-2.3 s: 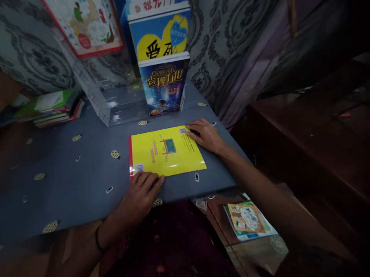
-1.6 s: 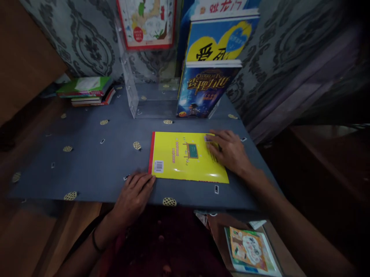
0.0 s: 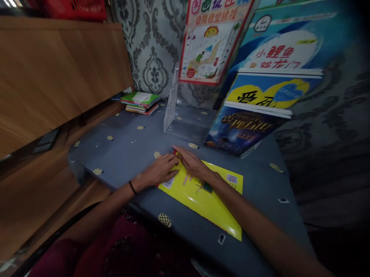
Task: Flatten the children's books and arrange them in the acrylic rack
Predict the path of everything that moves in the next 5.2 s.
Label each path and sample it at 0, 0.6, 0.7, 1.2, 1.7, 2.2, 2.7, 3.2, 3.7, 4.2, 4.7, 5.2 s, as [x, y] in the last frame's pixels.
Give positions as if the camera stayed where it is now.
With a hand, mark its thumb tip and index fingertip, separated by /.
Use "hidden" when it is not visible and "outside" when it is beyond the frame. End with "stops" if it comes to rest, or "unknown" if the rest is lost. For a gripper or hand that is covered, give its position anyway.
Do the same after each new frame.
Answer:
left hand: [179, 170]/[178, 168] [180, 158]/[184, 154] [180, 158]/[184, 153] [178, 159]/[186, 156] [210, 179]/[217, 175] [214, 182]/[235, 182] [219, 184]/[237, 184] [230, 201]/[241, 200] [231, 217]/[243, 220] [233, 234]/[242, 238] [229, 236]/[244, 241] [231, 203]/[237, 195]
right hand: [180, 157]/[172, 146] [200, 166]/[203, 156] [210, 168]/[213, 158] [225, 171]/[228, 162] [233, 174]/[231, 161] [255, 171]/[247, 164] [250, 171]/[242, 165] stops

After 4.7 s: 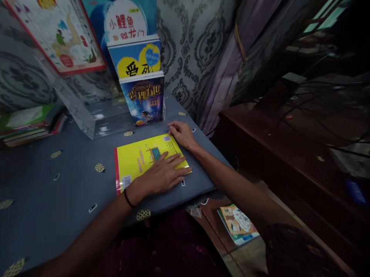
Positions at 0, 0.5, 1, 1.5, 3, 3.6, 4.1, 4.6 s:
left hand: [184, 177]/[191, 171] [173, 156]/[173, 147] [180, 164]/[181, 152] [182, 165]/[175, 143] [111, 154]/[119, 147] [111, 153]/[119, 146] [110, 152]/[117, 146] [113, 164]/[117, 152]
right hand: [169, 128]/[165, 126] [169, 128]/[165, 127] [169, 122]/[168, 125] [171, 122]/[167, 124] [137, 170]/[129, 169] [119, 168]/[111, 165] [119, 157]/[115, 155] [119, 157]/[114, 155]

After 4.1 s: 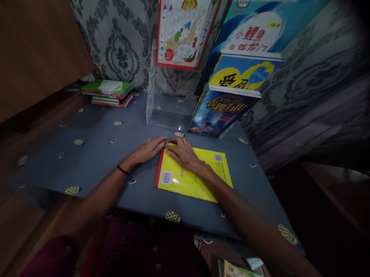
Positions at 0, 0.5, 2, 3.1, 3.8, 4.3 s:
left hand: [165, 143]/[169, 140] [162, 154]/[168, 145] [150, 198]/[161, 187] [150, 198]/[161, 188] [156, 195]/[162, 188] [189, 194]/[198, 180]
right hand: [167, 151]/[162, 146] [167, 151]/[162, 146] [165, 154]/[160, 148] [165, 168]/[160, 158] [210, 165]/[205, 154] [211, 165]/[207, 154]

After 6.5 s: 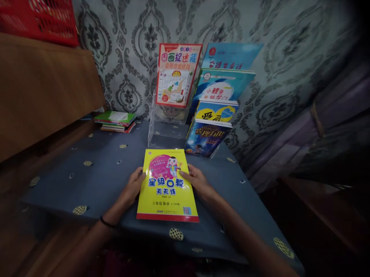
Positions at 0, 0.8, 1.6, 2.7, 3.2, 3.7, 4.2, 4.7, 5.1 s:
left hand: [150, 171]/[149, 171] [152, 171]/[154, 167] [153, 171]/[154, 168] [192, 226]/[203, 219] [185, 229]/[198, 224] [187, 241]/[197, 234] [146, 160]/[153, 156] [147, 161]/[153, 157] [149, 163]/[153, 158]
right hand: [178, 172]/[178, 169] [148, 166]/[145, 160] [183, 162]/[177, 158] [184, 162]/[177, 158] [181, 167]/[176, 160] [180, 169]/[175, 162] [151, 170]/[145, 166] [138, 217]/[130, 205] [136, 227]/[130, 207]

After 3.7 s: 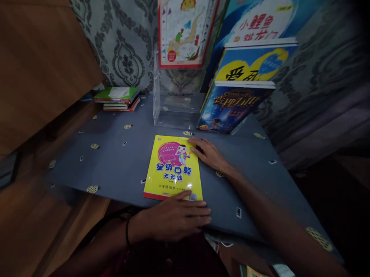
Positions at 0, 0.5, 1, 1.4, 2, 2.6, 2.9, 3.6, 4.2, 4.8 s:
yellow children's workbook with red strip: [174, 165] [174, 165] [174, 165] [174, 165] [174, 165] [174, 165] [174, 165] [174, 165] [172, 166] [168, 157]
left hand: [195, 226]/[207, 218] [152, 141]/[159, 136] [153, 142]/[160, 137] [155, 144]/[159, 138] [158, 147]/[160, 140] [166, 160]/[167, 147] [167, 161]/[167, 148] [165, 160]/[165, 148] [162, 152]/[164, 148] [150, 137]/[152, 132]
right hand: [191, 149]/[185, 142] [157, 152]/[151, 148] [145, 199]/[137, 187] [143, 208]/[136, 189] [174, 194]/[175, 173] [165, 153]/[167, 143] [179, 150]/[185, 140] [178, 188]/[184, 169] [180, 188]/[184, 167] [190, 147]/[183, 143]

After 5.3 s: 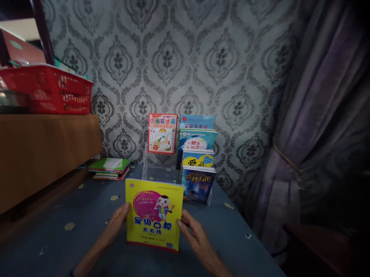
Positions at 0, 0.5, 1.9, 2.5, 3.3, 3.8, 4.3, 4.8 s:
yellow children's workbook with red strip: [154, 216] [153, 212] [151, 198] [156, 198] [151, 198] stops
left hand: [130, 202]/[134, 203] [134, 212]/[133, 218] [133, 192]/[134, 194] [130, 200]/[133, 201] [131, 203]/[133, 202] [131, 205]/[134, 203] [129, 213]/[133, 209] [130, 219]/[137, 210]
right hand: [175, 219]/[170, 220] [173, 213]/[168, 214] [169, 193]/[164, 190] [169, 215]/[167, 216] [169, 215]/[165, 215] [170, 217]/[167, 218] stops

